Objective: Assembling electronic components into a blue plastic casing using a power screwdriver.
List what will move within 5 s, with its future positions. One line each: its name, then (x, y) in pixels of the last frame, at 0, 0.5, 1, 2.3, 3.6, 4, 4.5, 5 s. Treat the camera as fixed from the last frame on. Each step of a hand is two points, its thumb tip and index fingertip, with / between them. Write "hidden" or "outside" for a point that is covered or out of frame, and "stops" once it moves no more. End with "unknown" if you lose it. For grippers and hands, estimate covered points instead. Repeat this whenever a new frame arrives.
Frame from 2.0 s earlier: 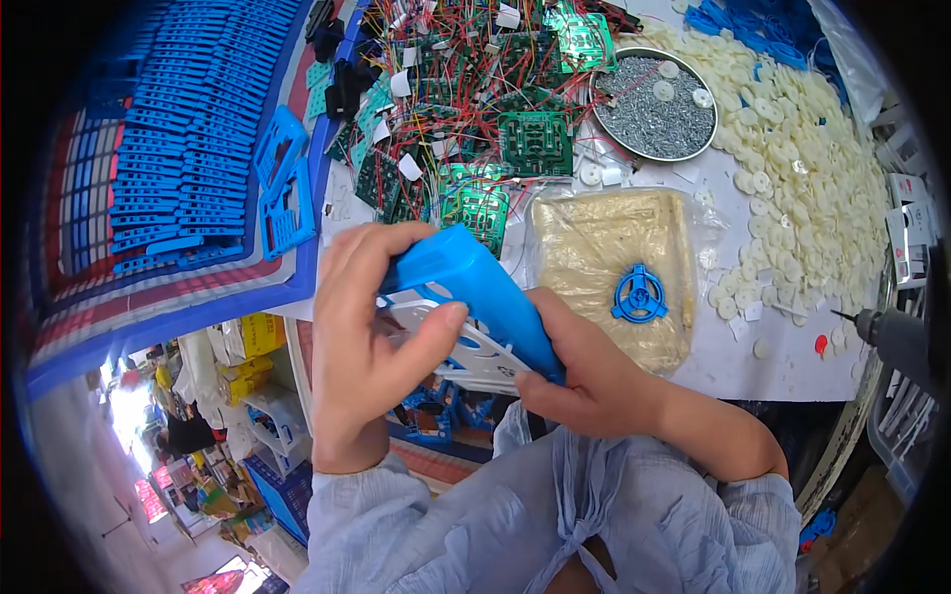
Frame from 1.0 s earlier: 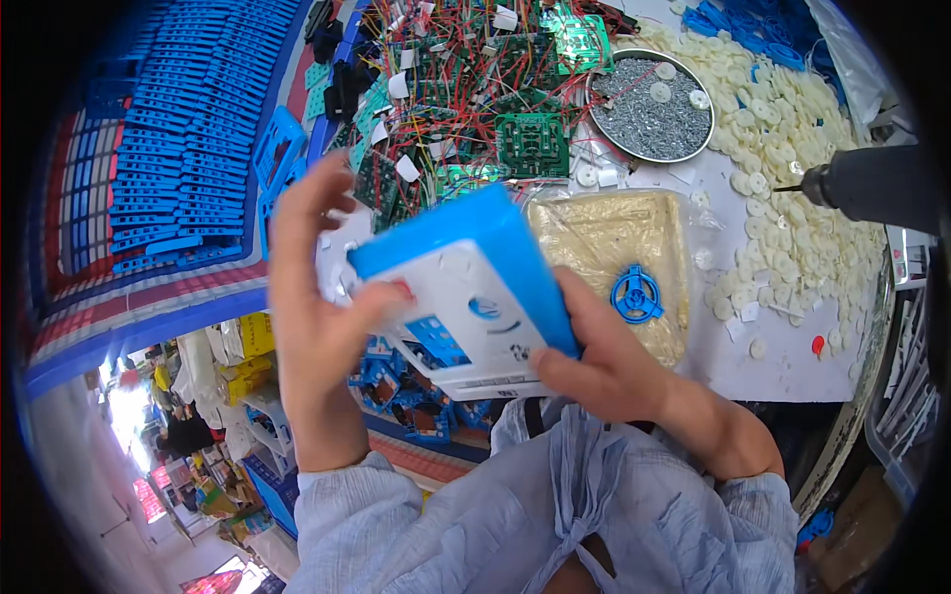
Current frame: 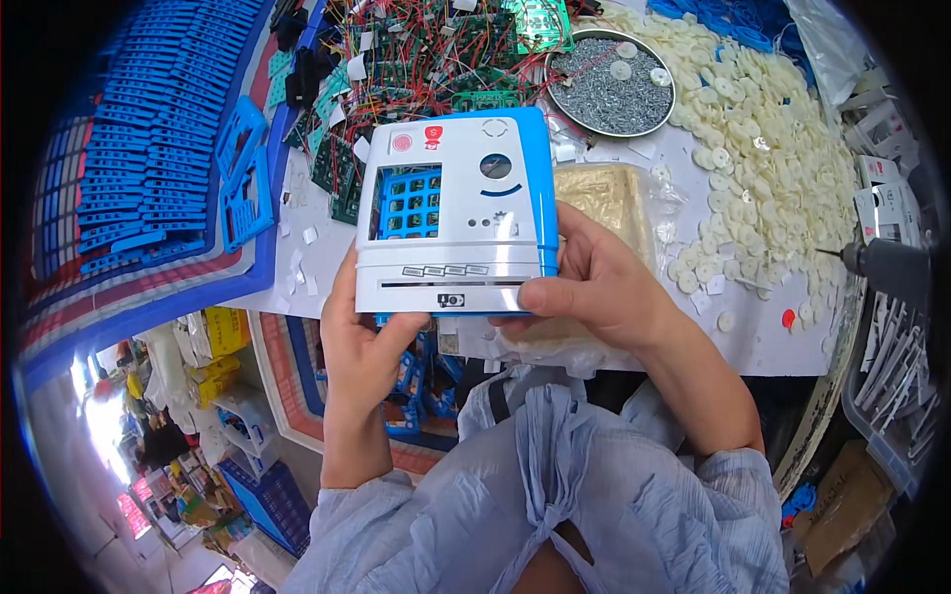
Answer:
blue plastic casing with white faceplate: (456, 212) (465, 207) (467, 208) (519, 313) (596, 269) (566, 284) (559, 305) (579, 300)
left hand: (426, 309)/(374, 226) (437, 309)/(378, 214) (446, 332)/(377, 227) (427, 287)/(421, 215) (512, 314)/(479, 223) (497, 283)/(455, 207) (487, 283)/(465, 208) (507, 333)/(502, 262)
right hand: (515, 299)/(497, 209) (526, 310)/(507, 210) (542, 337)/(522, 198) (589, 266)/(568, 227) (657, 290)/(695, 164) (638, 311)/(665, 184) (629, 331)/(641, 206) (645, 328)/(657, 199)

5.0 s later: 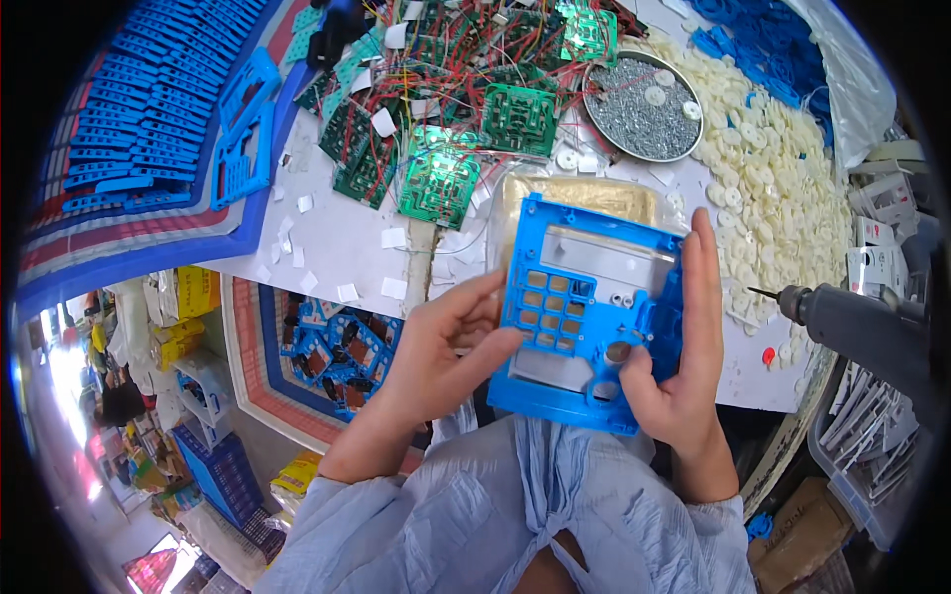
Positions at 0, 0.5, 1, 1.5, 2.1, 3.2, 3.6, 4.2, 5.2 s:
blue plastic casing with white faceplate: (588, 312) (576, 303) (585, 307) (598, 281) (581, 288) (577, 325) (567, 232) (556, 297) (563, 257)
left hand: (509, 335)/(512, 262) (497, 334)/(504, 266) (499, 334)/(535, 307) (507, 351)/(522, 324) (505, 310)/(515, 299) (483, 286)/(497, 200) (448, 279)/(466, 241) (437, 308)/(489, 263) (440, 343)/(496, 259)
right hand: (646, 348)/(682, 228) (641, 331)/(670, 210) (646, 323)/(667, 203) (666, 315)/(701, 189) (651, 321)/(678, 203) (619, 341)/(589, 211) (688, 327)/(623, 258) (623, 310)/(615, 221) (628, 226)/(598, 199)

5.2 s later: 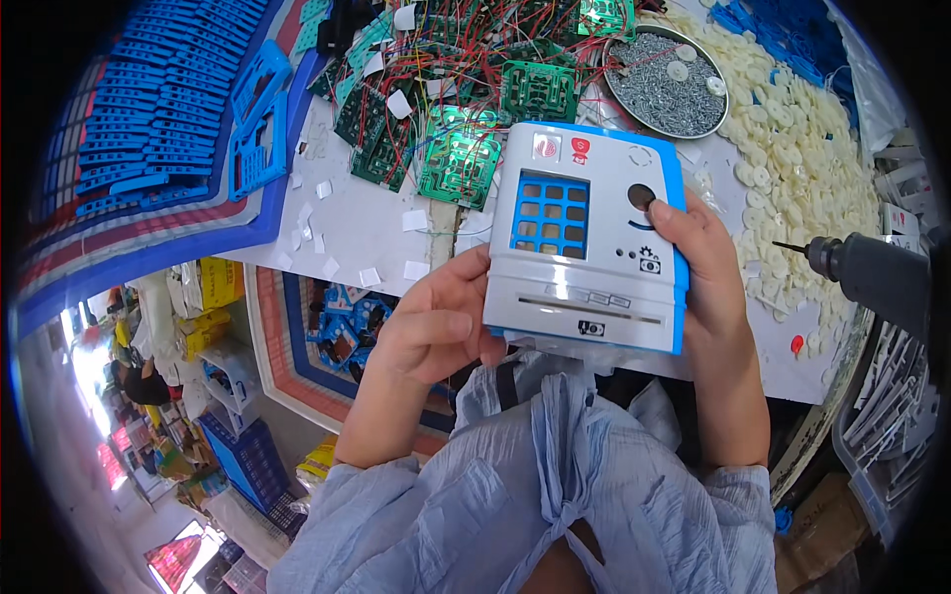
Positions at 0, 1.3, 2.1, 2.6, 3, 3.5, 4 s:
blue plastic casing with white faceplate: (587, 238) (549, 260) (565, 291) (597, 312) (603, 347) (563, 330) (533, 294)
left hand: (460, 329)/(518, 240) (460, 330)/(485, 269) (471, 387)/(495, 298) (477, 369)/(495, 265) (494, 396)/(507, 320) (447, 325)/(501, 236) (390, 195)/(470, 188)
right hand: (654, 204)/(622, 177) (598, 282)/(595, 190) (636, 238)/(613, 199) (640, 347)/(659, 301) (633, 389)/(668, 360) (643, 263)/(617, 236) (609, 179)/(570, 195)

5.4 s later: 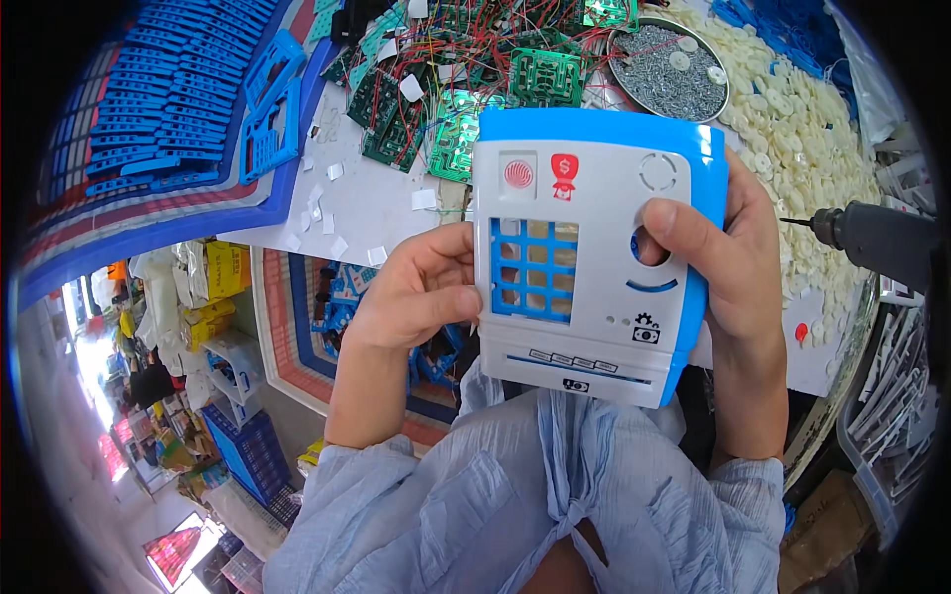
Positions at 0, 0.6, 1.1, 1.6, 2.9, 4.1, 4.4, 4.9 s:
blue plastic casing with white faceplate: (594, 255) (600, 209) (604, 232) stops
left hand: (470, 303)/(511, 236) (506, 266)/(505, 222) (517, 234)/(550, 210) (582, 302)/(608, 250) (586, 295)/(618, 264) stops
right hand: (641, 208)/(640, 165) (664, 232)/(662, 156) (654, 324)/(640, 263) (627, 332)/(632, 247) (747, 166)/(748, 153) (650, 253)/(665, 252) (651, 248)/(662, 238) (656, 268)/(657, 246)

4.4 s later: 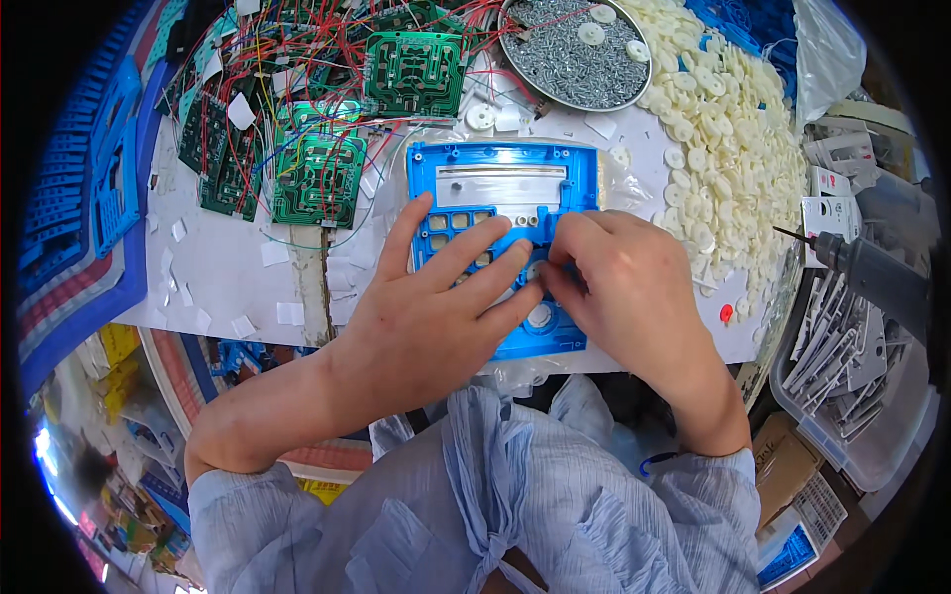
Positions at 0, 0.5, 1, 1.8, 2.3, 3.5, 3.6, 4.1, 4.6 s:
gray power screwdriver: (883, 278) (883, 278) (883, 278) (883, 278) (883, 278) (783, 444) (784, 443) (761, 395) (852, 333)
left hand: (489, 330)/(524, 298) (489, 329)/(526, 295) (479, 334)/(529, 286) (485, 318)/(517, 292) (559, 46)/(550, 38) (539, 347)/(554, 332) (538, 350)/(552, 330) (519, 326)/(527, 288) (449, 312)/(449, 275)
right hand: (558, 268)/(573, 258) (567, 293)/(568, 270) (558, 334)/(548, 276) (569, 329)/(558, 294) (630, 355)/(639, 315) (741, 561)/(752, 486) (732, 562)/(746, 482) (626, 412)/(642, 352) (875, 390)/(886, 276)

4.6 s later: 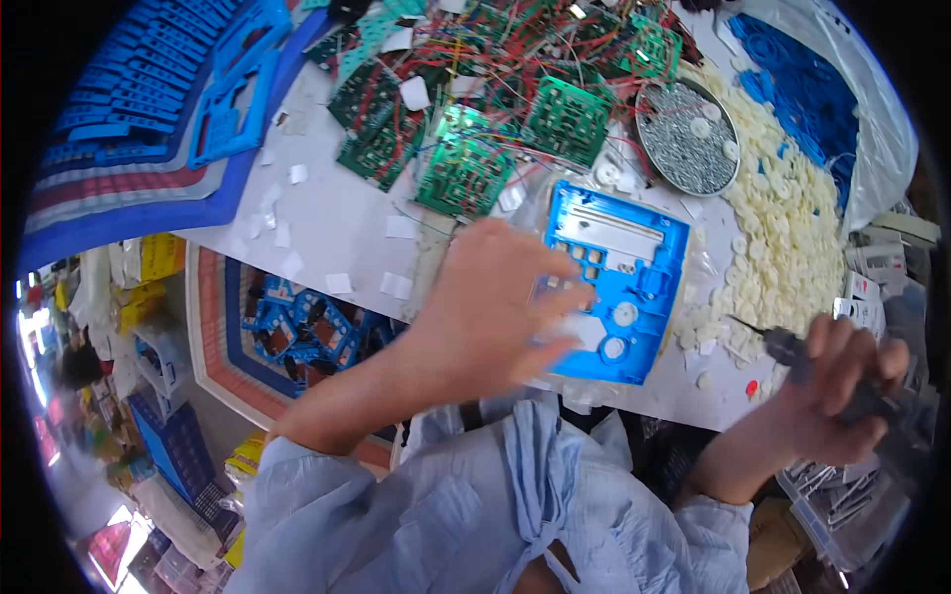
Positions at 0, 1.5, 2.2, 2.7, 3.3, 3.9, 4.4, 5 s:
gray power screwdriver: (850, 394) (904, 365) stops
brown-backed circuit board with wires: hidden (571, 236) (525, 266) (502, 246) (496, 263) (448, 223) (453, 220) (558, 392)
left hand: (547, 323)/(562, 291) (489, 324)/(486, 303) (470, 249)/(501, 227) (440, 226)/(471, 196) (461, 259)/(489, 201) (396, 226)/(481, 193) (392, 229)/(500, 221) (536, 414)/(555, 373)
right hand: (864, 430)/(879, 346) (576, 260)/(527, 224) (645, 270)/(630, 265) (614, 289)/(605, 268) (613, 265)/(608, 189) (584, 312)/(566, 256) (573, 323)/(549, 276) (752, 463)/(773, 426)

